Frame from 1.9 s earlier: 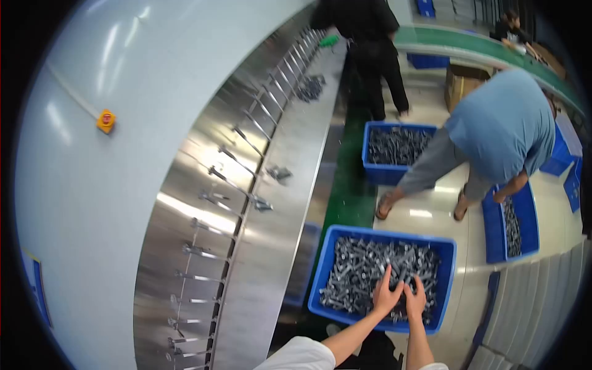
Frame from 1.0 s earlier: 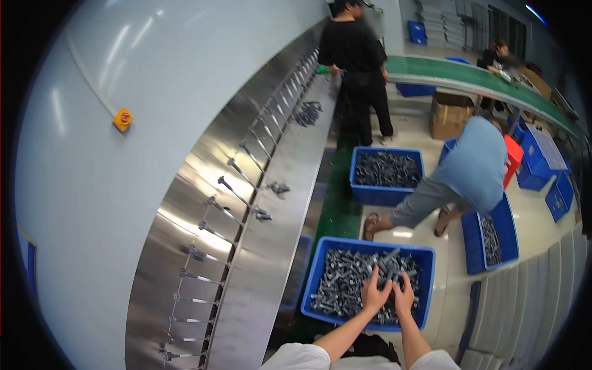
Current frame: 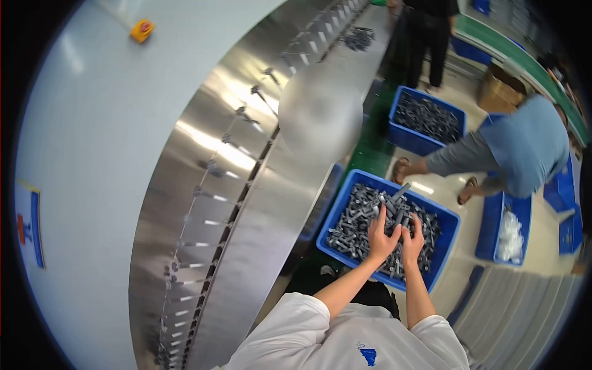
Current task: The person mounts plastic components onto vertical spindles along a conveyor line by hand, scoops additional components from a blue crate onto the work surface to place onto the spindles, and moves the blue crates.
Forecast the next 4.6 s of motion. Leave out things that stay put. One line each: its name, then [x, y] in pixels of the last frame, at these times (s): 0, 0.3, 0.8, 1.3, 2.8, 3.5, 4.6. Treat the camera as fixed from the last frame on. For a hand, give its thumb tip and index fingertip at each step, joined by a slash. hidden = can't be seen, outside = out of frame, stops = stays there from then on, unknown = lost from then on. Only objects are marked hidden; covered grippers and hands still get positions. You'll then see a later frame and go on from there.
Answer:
bunch of gray plastic components: [398, 211] [257, 202] [211, 157] [213, 148] [213, 147] [286, 168] [286, 168]
left hand: [398, 225]/[382, 205] [269, 214]/[245, 202] [212, 163]/[207, 160] [213, 161]/[211, 159] [210, 150]/[207, 144] [282, 156]/[282, 148] [430, 184]/[425, 181]
right hand: [404, 228]/[411, 216] [275, 215]/[280, 198] [214, 160]/[221, 152] [217, 139]/[220, 132] [220, 146]/[226, 137] [331, 173]/[337, 168] [439, 185]/[444, 189]

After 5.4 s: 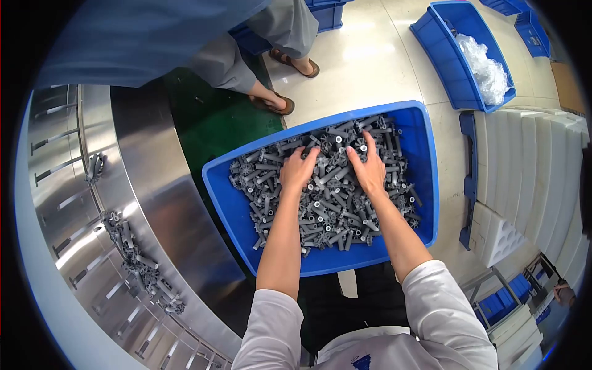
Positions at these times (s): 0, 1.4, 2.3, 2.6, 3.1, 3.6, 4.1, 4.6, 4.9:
bunch of gray plastic components: [333, 157] outside outside outside outside outside outside outside [201, 330]
left hand: [317, 148]/[302, 148] outside outside outside outside outside outside outside outside

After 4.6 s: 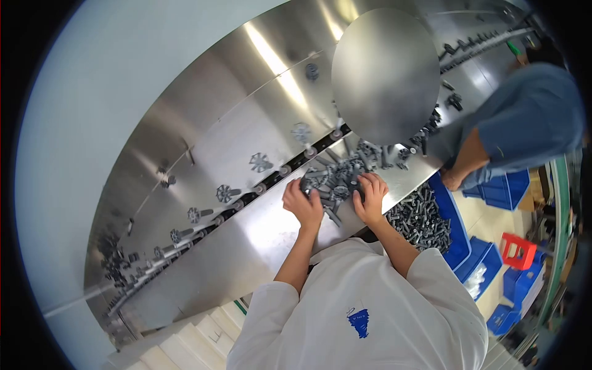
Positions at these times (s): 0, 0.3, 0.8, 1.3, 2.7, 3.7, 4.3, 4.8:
bunch of gray plastic components: [334, 181] [348, 165] stops
bunch of gray plastic components: hidden hidden hidden [471, 243] [482, 241] [520, 294] [509, 274] [504, 269]
left hand: [315, 191]/[297, 181] [472, 231]/[469, 220] [477, 238]/[477, 230] [473, 241]/[474, 231] [482, 239]/[482, 233] [518, 291]/[524, 284] [501, 273]/[502, 265] [486, 271]/[485, 266]
right hand: [356, 194]/[360, 177] [476, 232]/[479, 227] [480, 255]/[481, 255] [473, 247]/[475, 249] [481, 243]/[480, 243] [515, 288]/[516, 281] [502, 271]/[504, 263] [501, 265]/[505, 257]

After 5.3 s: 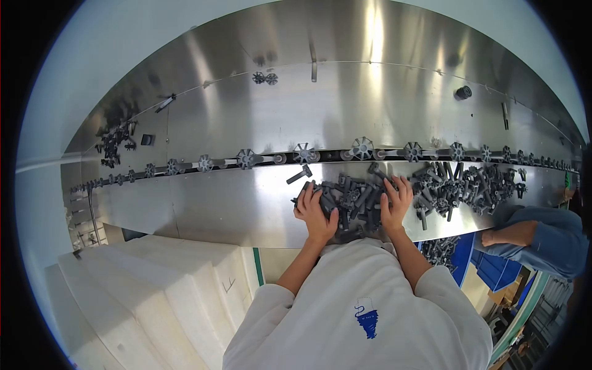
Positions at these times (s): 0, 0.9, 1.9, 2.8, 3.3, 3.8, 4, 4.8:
bunch of gray plastic components: [352, 202] [371, 194] [372, 192] [377, 180] stops
left hand: [337, 208]/[319, 190] [351, 192]/[337, 170] [352, 222]/[347, 213] [345, 181]/[349, 184] [349, 193]/[358, 188] [362, 197]/[364, 207] [376, 204]/[376, 194] [404, 169]/[398, 178]
right hand: [384, 195]/[386, 182] [394, 200]/[398, 193] [386, 223]/[390, 218] [387, 215]/[392, 214] [385, 214]/[391, 201] [399, 204]/[401, 206] [410, 200]/[411, 194] [443, 184]/[435, 184]

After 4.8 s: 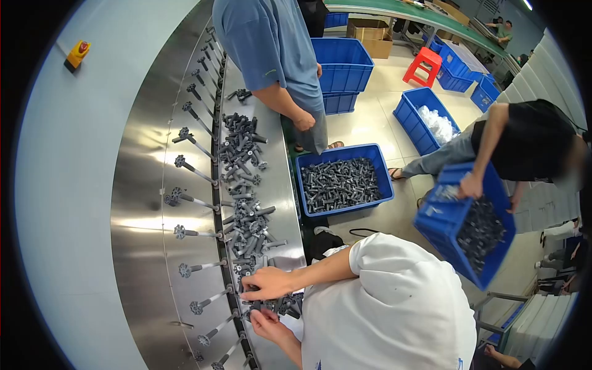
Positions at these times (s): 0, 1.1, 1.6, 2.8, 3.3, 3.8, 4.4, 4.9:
gray plastic stem with star-shaped head: hidden hidden hidden hidden hidden hidden [190, 344] [221, 317]
left hand: [250, 311]/[260, 311] [265, 322]/[280, 321] [269, 322]/[276, 319] [265, 324]/[273, 323] [289, 315]/[286, 314] [297, 330]/[285, 333] [290, 348]/[288, 347] [301, 354]/[300, 353]
right hand: [245, 297]/[253, 290] [254, 309]/[260, 304] [257, 311]/[262, 306] [253, 316]/[256, 309] [270, 312]/[275, 308] [277, 319]/[282, 314] [181, 338]/[182, 325] [222, 318]/[216, 315]

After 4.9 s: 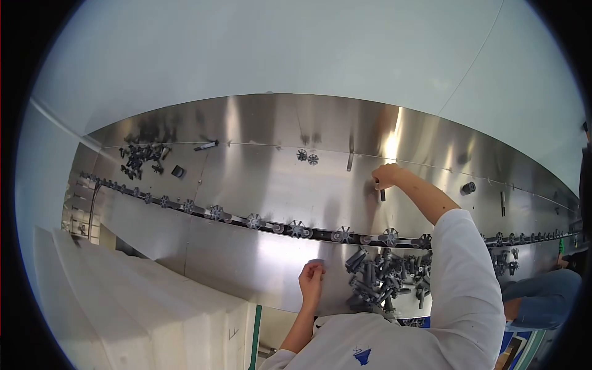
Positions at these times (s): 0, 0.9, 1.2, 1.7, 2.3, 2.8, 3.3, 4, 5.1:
pair of gray plastic stems: hidden hidden hidden hidden [356, 275] [402, 267] [431, 192] [416, 158] [416, 158]
gray plastic stem with star-shaped head: [355, 260] [355, 260] [352, 251] [345, 245] [346, 255] [345, 253] [335, 254] [334, 255] [340, 269]
left hand: [319, 267]/[320, 265] [336, 257]/[334, 254] [356, 258]/[350, 251] [345, 252]/[345, 247] [342, 267]/[346, 265] [345, 266]/[346, 264] [342, 267]/[340, 263] [342, 265]/[339, 263] [354, 279]/[349, 277]
right hand: [378, 190]/[378, 181] [402, 149]/[398, 135] [432, 250]/[430, 230] [378, 294]/[382, 285] [358, 282]/[358, 267] [401, 277]/[405, 272] [430, 193]/[433, 188] [444, 148]/[445, 144] [401, 293]/[411, 286]

